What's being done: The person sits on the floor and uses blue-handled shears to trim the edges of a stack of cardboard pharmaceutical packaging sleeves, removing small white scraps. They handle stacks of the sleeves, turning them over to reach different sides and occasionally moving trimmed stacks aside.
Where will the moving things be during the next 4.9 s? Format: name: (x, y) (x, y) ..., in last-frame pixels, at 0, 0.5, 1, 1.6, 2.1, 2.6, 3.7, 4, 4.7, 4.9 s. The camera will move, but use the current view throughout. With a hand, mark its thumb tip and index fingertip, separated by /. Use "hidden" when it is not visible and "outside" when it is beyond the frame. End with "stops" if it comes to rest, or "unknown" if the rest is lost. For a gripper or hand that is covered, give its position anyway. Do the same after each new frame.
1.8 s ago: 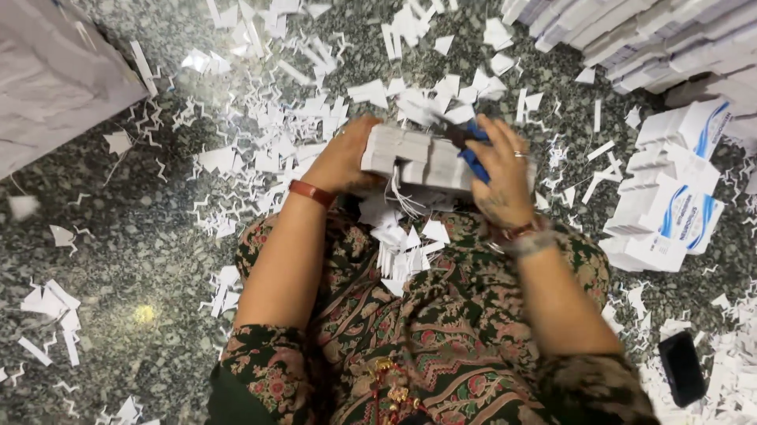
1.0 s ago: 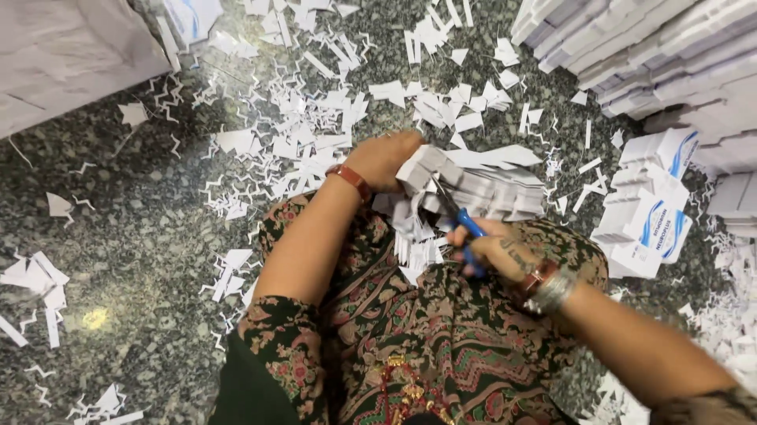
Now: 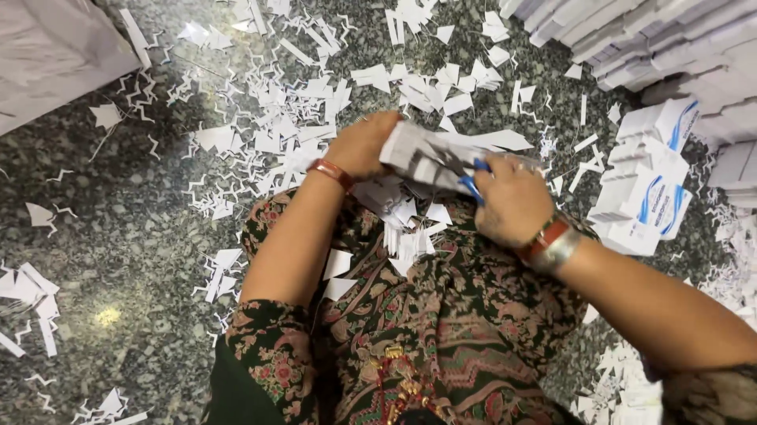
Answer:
blue-handled shears: (464, 172) (465, 189) (452, 215) (452, 219) (446, 221) (440, 224) (472, 168) (479, 195) (456, 255) (416, 274)
stack of notched white carton sleeves: (455, 159) (456, 164) (458, 167) (464, 165) (468, 163) (462, 164) (460, 173) (470, 183) (454, 171) (447, 169)
left hand: (394, 174)/(400, 125) (389, 167)/(405, 137) (384, 162)/(408, 135) (392, 169)/(404, 132) (385, 174)/(403, 122) (385, 174)/(398, 131) (404, 182)/(415, 139) (404, 188)/(422, 154) (394, 168)/(401, 127) (379, 162)/(388, 118)
right hand: (494, 205)/(484, 186) (489, 214)/(484, 207) (486, 235)/(470, 225) (478, 239)/(470, 234) (472, 241)/(471, 239) (449, 265)/(444, 258) (491, 195)/(496, 192) (485, 222)/(489, 231) (471, 285)/(458, 260) (430, 265)/(433, 202)

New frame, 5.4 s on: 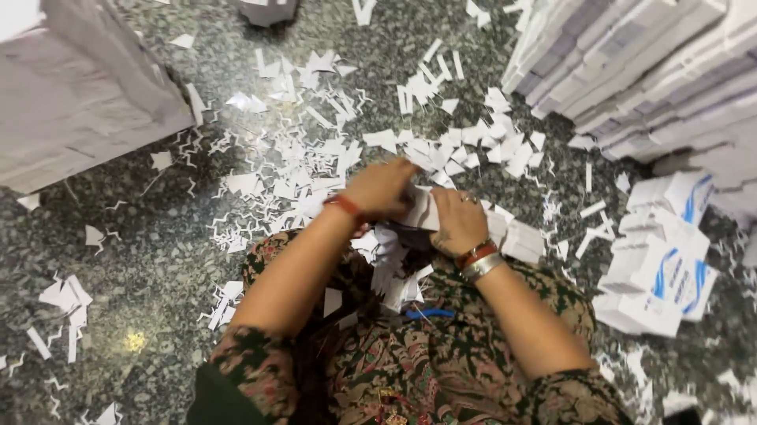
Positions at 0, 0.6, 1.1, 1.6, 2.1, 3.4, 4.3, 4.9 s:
stack of notched white carton sleeves: (471, 222) (468, 221) (465, 224) (459, 221) (446, 214) (445, 177) (422, 185) (419, 176)
left hand: (400, 206)/(407, 177) (401, 180)/(396, 181) (388, 154)/(384, 158) (385, 155)/(382, 157) (380, 143)/(376, 161) (431, 183)/(447, 145) (408, 182)/(412, 157) (426, 198)/(404, 161)
right hand: (437, 230)/(435, 190) (430, 232)/(430, 190) (419, 222)/(423, 180) (412, 222)/(416, 176) (416, 220)/(412, 181) (473, 225)/(502, 170) (487, 225)/(514, 180) (514, 198)/(521, 154)

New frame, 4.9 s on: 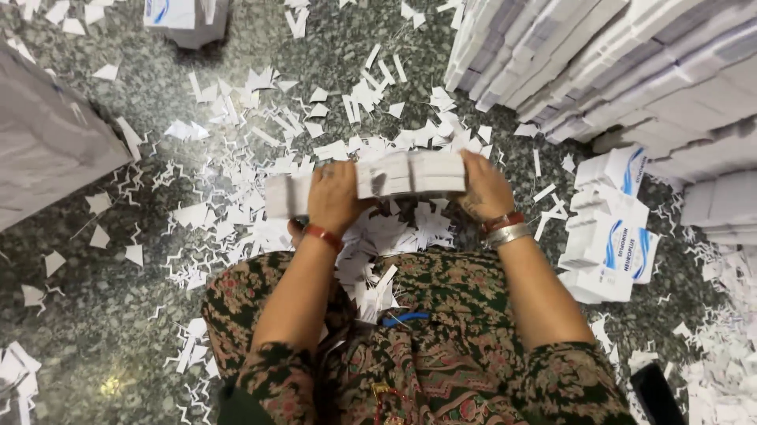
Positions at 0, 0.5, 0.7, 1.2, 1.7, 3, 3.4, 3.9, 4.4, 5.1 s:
stack of notched white carton sleeves: (369, 182) (468, 117) (599, 157) (693, 228) (625, 225) (638, 209) stops
left hand: (380, 202)/(353, 169) (471, 182)/(434, 150) (610, 206)/(585, 177) (688, 238)/(621, 206) (511, 201)/(507, 200) (342, 214)/(335, 188) outside/(6, 189) outside outside outside
right hand: (463, 190)/(461, 147) (530, 220)/(580, 180) (583, 269)/(583, 234) (674, 302)/(659, 282) (646, 281)/(632, 264) (499, 158)/(508, 143) (325, 227)/(322, 207) (349, 188)/(351, 174) (331, 186)/(333, 172) (123, 165)/(150, 145)

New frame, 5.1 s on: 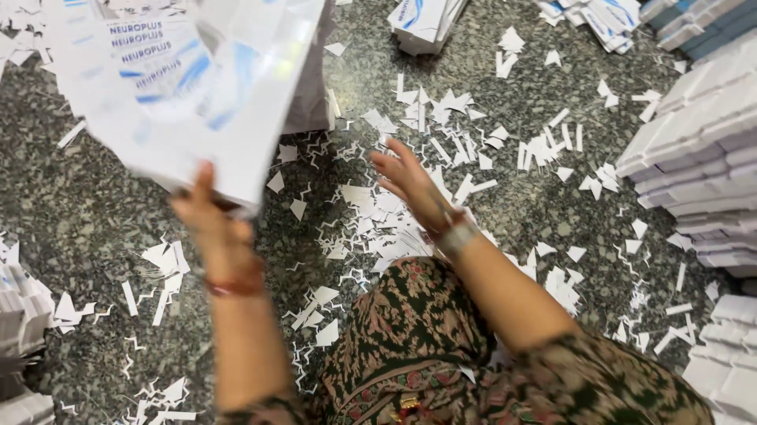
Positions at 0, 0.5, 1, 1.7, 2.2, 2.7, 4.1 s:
stack of straight-edged white carton sleeves: (213, 100) (455, 179) (575, 211) (582, 260) (553, 243) (564, 250) (573, 241)
left hand: (210, 164)/(192, 159) (445, 297)/(419, 259) (524, 258)/(515, 184) (505, 246)/(528, 213) (496, 253)/(516, 191) (499, 246)/(518, 198) (501, 235)/(509, 187)
right hand: (389, 159)/(388, 144) (514, 177)/(485, 153) (600, 263)/(625, 213) (569, 286)/(591, 224) (593, 304)/(615, 259) (538, 275)/(571, 216) (507, 377)/(504, 368)

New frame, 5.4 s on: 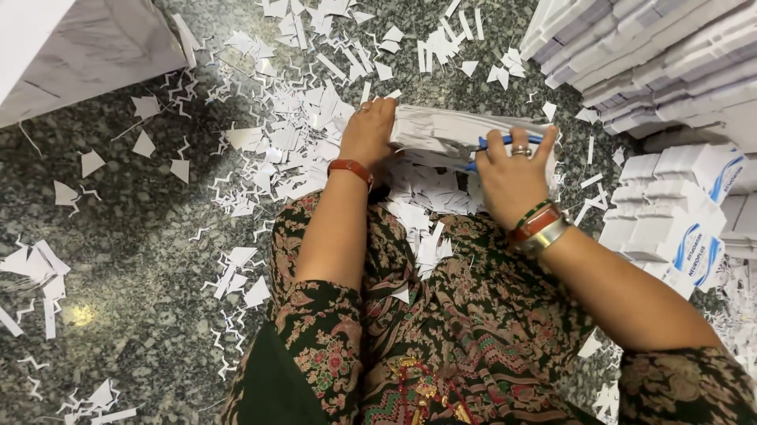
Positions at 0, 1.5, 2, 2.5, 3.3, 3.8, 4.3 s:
blue-handled shears: (479, 151) (460, 248) (474, 141) (474, 269) (490, 141) (512, 141) (504, 282)
stack of straight-edged white carton sleeves: (461, 135) (463, 140) (463, 142) (471, 168) (461, 154) (466, 158) (482, 165)
left hand: (395, 151)/(392, 110) (393, 147)/(389, 111) (386, 148)/(395, 113) (397, 160)/(402, 121) (402, 163)/(403, 115) (396, 168)/(394, 118) (409, 164)/(410, 116)
right hand: (492, 176)/(483, 156) (469, 236)/(452, 217) (484, 167)/(487, 151) (487, 286)/(467, 279) (508, 160)/(503, 142) (482, 171)/(491, 158) (512, 307)/(497, 302)

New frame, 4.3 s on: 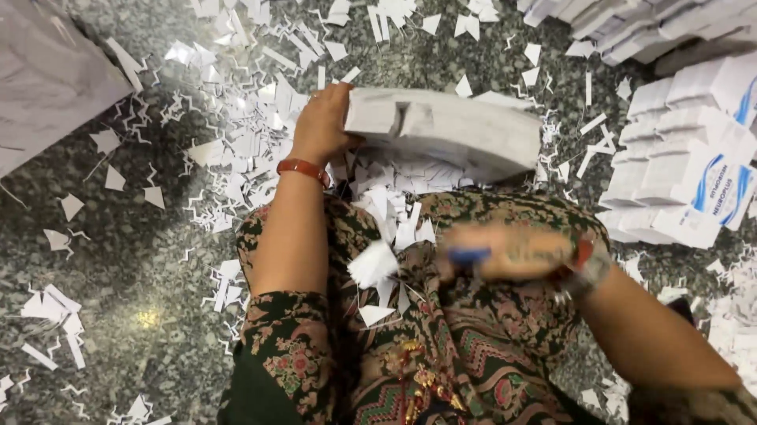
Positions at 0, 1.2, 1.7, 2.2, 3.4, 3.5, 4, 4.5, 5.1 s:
blue-handled shears: (464, 254) (458, 157) (461, 252) (436, 72) (430, 188) (441, 139) (405, 226) (545, 129) (568, 133)
stack of straight-edged white carton sleeves: (438, 130) (440, 140) (440, 137) (424, 131) (420, 137) (413, 131) (414, 129) (415, 120) (404, 126)
left hand: (360, 142)/(350, 90) (371, 157)/(368, 108) (362, 146)/(356, 102) (349, 151)/(337, 97) (371, 133)/(374, 111) (372, 132)/(375, 107) (376, 128)/(379, 102) (377, 116)/(381, 96) (364, 106)/(365, 88)
right hand: (473, 279)/(458, 276) (473, 176)/(462, 181) (476, 256)/(450, 237) (431, 99)/(439, 69) (420, 196)/(426, 183) (412, 170)/(431, 147) (410, 232)/(394, 214) (521, 178)/(540, 149) (537, 164)/(553, 112)

